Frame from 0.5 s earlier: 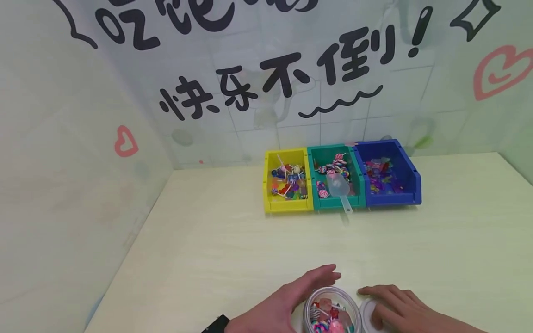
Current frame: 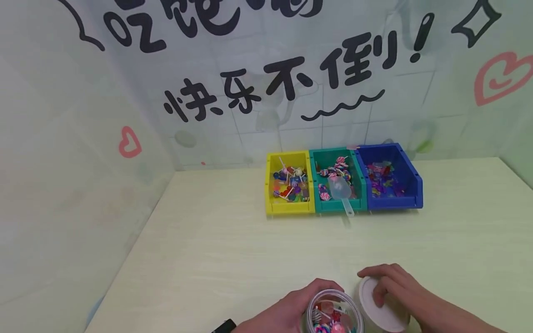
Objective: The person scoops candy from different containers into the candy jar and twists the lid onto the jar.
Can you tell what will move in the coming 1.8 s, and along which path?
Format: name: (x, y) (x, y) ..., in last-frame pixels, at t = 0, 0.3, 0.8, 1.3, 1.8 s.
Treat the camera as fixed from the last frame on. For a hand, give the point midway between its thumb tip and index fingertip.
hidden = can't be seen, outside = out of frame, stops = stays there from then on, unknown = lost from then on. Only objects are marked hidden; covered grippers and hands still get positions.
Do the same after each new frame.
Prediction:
white round jar lid: (384, 304) (361, 311) (337, 318) (338, 313) hidden
right hand: (368, 315) (353, 323) outside (319, 322) unknown

